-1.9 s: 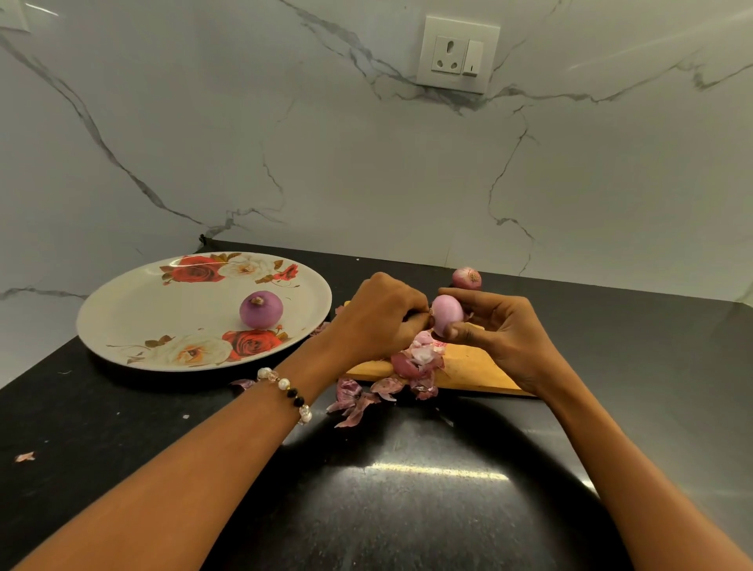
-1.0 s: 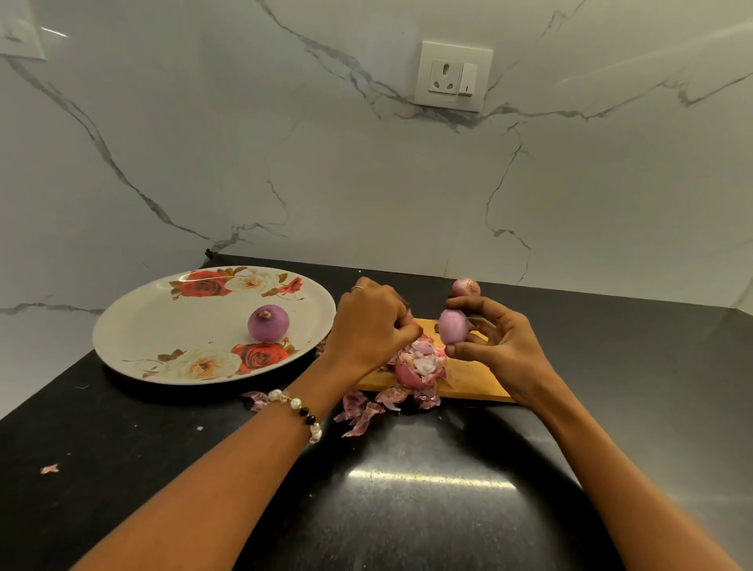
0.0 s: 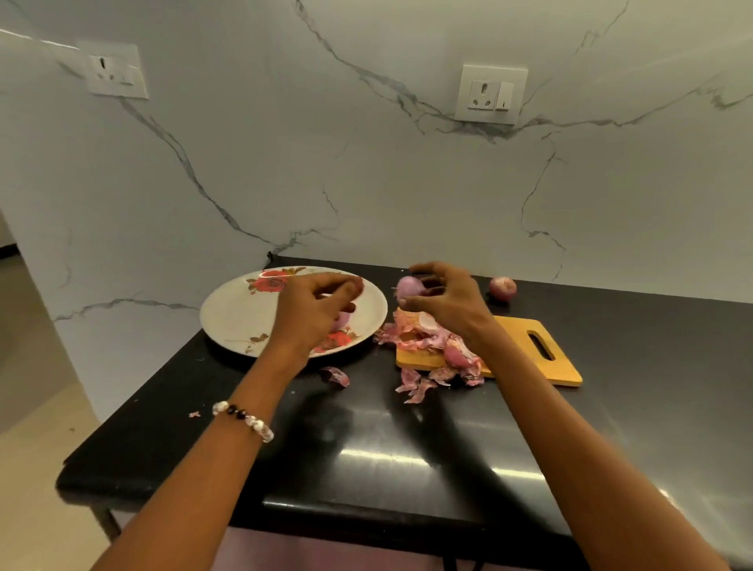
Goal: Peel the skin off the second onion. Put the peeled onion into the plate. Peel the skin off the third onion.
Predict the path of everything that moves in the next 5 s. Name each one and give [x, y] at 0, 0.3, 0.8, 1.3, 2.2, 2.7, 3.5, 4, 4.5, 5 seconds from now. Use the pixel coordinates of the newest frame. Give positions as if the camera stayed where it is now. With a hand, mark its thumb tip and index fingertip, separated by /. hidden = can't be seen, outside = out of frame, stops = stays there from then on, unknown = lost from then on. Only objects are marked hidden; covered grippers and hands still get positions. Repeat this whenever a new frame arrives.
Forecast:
small pale purple onion: [409, 291] [362, 301] stops
red onion with pointed tip: [502, 288] [502, 288] [502, 288] [503, 287] [497, 290] [499, 311] [496, 318] stops
left hand: [359, 282]/[360, 276] [295, 271]/[304, 274] [357, 281]/[363, 287] [445, 274]/[444, 274] [475, 290]/[470, 272] [485, 308]/[483, 290] [456, 289]/[454, 282] [487, 306]/[480, 289] [478, 310]/[476, 298] [481, 311]/[485, 291]
right hand: [399, 305]/[410, 270] [355, 315]/[362, 281] [415, 292]/[417, 277] [495, 289]/[510, 265] [507, 278]/[490, 278] [508, 302]/[489, 293] [492, 335]/[485, 299] [499, 345]/[490, 296] [498, 337]/[488, 302] [512, 303]/[486, 298]

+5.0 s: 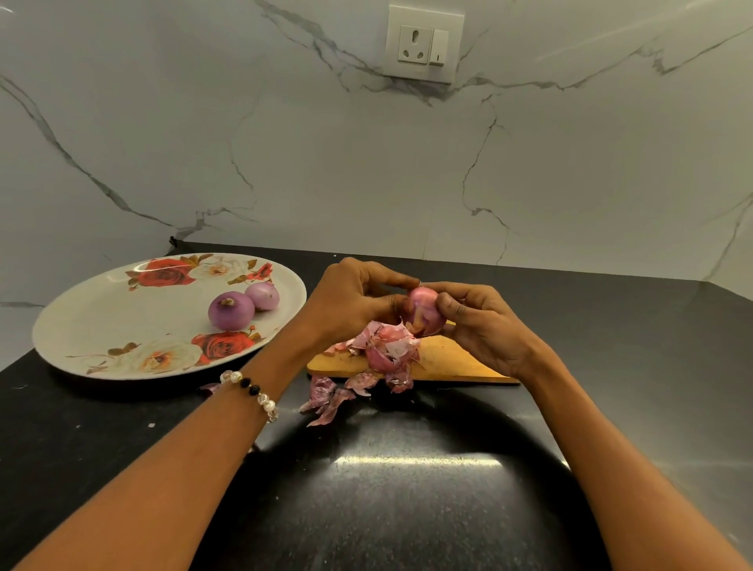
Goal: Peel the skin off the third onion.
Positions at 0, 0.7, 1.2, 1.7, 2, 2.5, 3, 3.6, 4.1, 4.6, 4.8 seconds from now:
red onion with pointed tip: [424, 311] [422, 314] [426, 298] [427, 298] [430, 294] [441, 287] [433, 296] [427, 299] [420, 301] [430, 294] [430, 294]
left hand: [408, 302]/[414, 276] [399, 300]/[409, 283] [420, 297]/[413, 262] [417, 300]/[412, 286] [414, 296]/[407, 286] [393, 296]/[391, 293] [425, 306]/[415, 270] [418, 293]/[407, 269] [409, 307]/[408, 282] [394, 302]/[399, 280] [417, 294]/[410, 270]
right hand: [440, 291]/[413, 286] [438, 293]/[413, 292] [436, 288]/[423, 284] [436, 288]/[420, 285] [444, 279]/[423, 282] [456, 271]/[438, 275] [454, 268]/[429, 287] [438, 292]/[420, 277] [434, 296]/[418, 276] [446, 284]/[430, 276] [446, 283]/[431, 277]

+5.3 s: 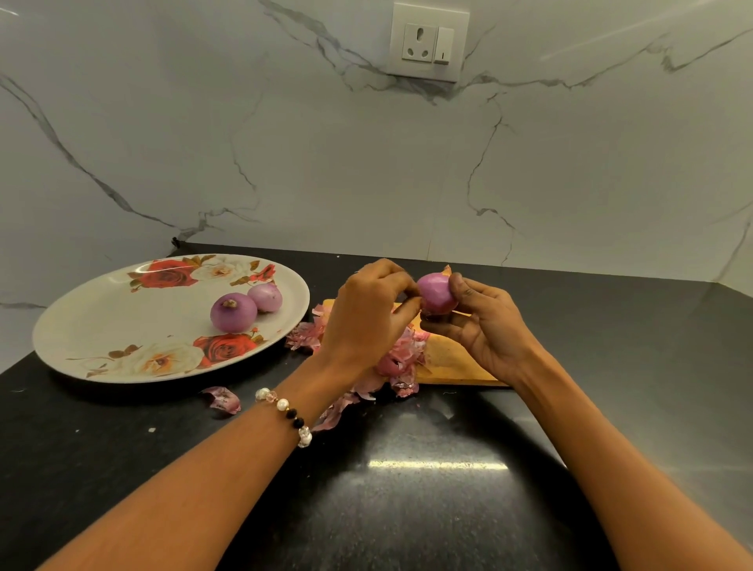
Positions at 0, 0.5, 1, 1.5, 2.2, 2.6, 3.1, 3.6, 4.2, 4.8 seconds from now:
red onion with pointed tip: [438, 293] [446, 288] [438, 291] [439, 295] [427, 315] [428, 313] [429, 310] [449, 293] [433, 315] [438, 307]
left hand: [421, 302]/[415, 292] [397, 295]/[397, 288] [425, 306]/[411, 296] [399, 299]/[409, 281] [415, 310]/[417, 287] [401, 299]/[407, 290] [424, 303]/[419, 280] [402, 296]/[407, 272] [416, 317]/[422, 311] [398, 304]/[403, 297]
right hand: [452, 277]/[429, 284] [462, 275]/[444, 275] [452, 281]/[432, 278] [454, 297]/[437, 270] [438, 332]/[420, 278] [438, 327]/[426, 275] [439, 321]/[430, 272] [465, 302]/[446, 258] [444, 316]/[426, 272] [450, 307]/[437, 265]

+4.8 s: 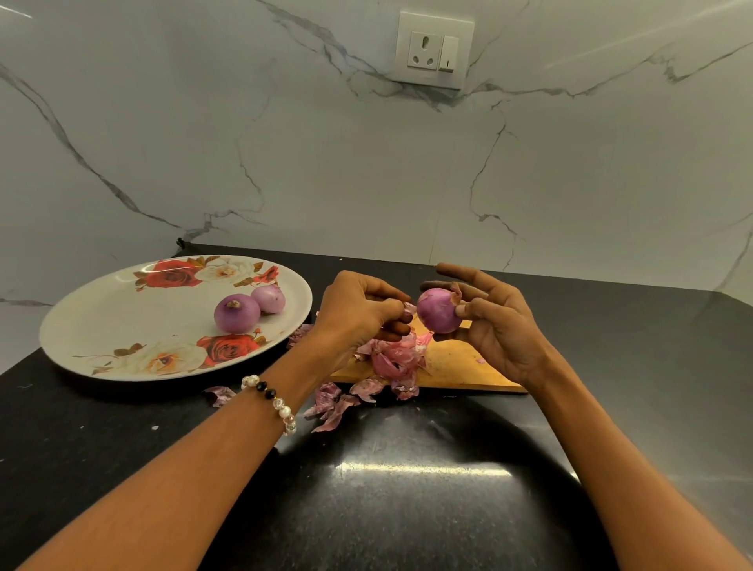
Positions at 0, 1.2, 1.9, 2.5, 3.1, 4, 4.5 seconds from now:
red onion with pointed tip: [439, 311] [433, 309] [454, 297] [438, 313] [433, 313] [436, 311] [440, 304]
left hand: [399, 307]/[405, 301] [414, 314]/[417, 300] [394, 301]/[401, 296] [424, 317]/[424, 302] [411, 310]/[414, 300] [416, 309]/[413, 300] [394, 304]/[394, 306]
right hand: [451, 311]/[439, 270] [438, 307]/[427, 284] [465, 295]/[450, 277] [447, 326]/[429, 291] [440, 321]/[428, 286] [438, 316]/[433, 285] [450, 311]/[438, 276]

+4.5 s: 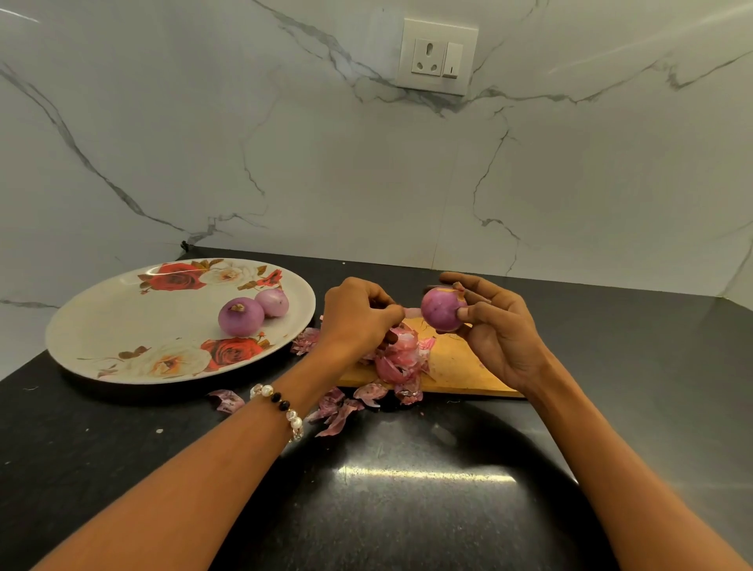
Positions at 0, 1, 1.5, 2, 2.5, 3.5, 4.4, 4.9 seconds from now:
red onion with pointed tip: [444, 308] [441, 317] [439, 311] [448, 309] [440, 318] [436, 312] [452, 295] [438, 302]
left hand: [398, 308]/[398, 310] [416, 313]/[420, 305] [403, 299]/[402, 304] [403, 296]/[412, 293] [420, 319]/[423, 307] [418, 308]/[414, 305] [425, 299]/[423, 290] [418, 314]/[422, 305]
right hand: [454, 316]/[442, 281] [447, 323]/[434, 285] [448, 319]/[438, 285] [456, 316]/[443, 283] [449, 324]/[433, 289] [445, 317]/[438, 288] [459, 298]/[450, 273] [448, 306]/[440, 278]

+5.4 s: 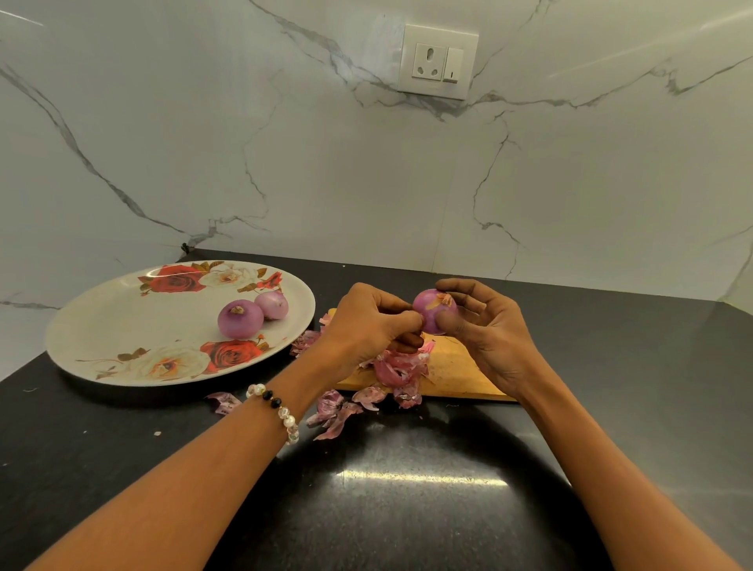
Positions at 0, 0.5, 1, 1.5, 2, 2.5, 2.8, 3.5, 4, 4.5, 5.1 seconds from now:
left hand: [421, 321]/[424, 318] [424, 319]/[427, 316] [411, 321]/[420, 325] [417, 324]/[420, 332] [409, 311]/[421, 319] [414, 319]/[413, 321] [406, 316]/[403, 319] [414, 322]/[414, 312] [415, 321]/[416, 313] [406, 318]/[410, 306] [423, 319]/[421, 308]
right hand: [443, 316]/[436, 285] [446, 315]/[441, 284] [446, 313]/[438, 286] [445, 319]/[436, 289] [447, 316]/[441, 286] [441, 319]/[442, 289] [449, 311]/[445, 286] [435, 324]/[428, 299] [436, 322]/[429, 297] [437, 319]/[432, 295] [446, 337]/[430, 298]

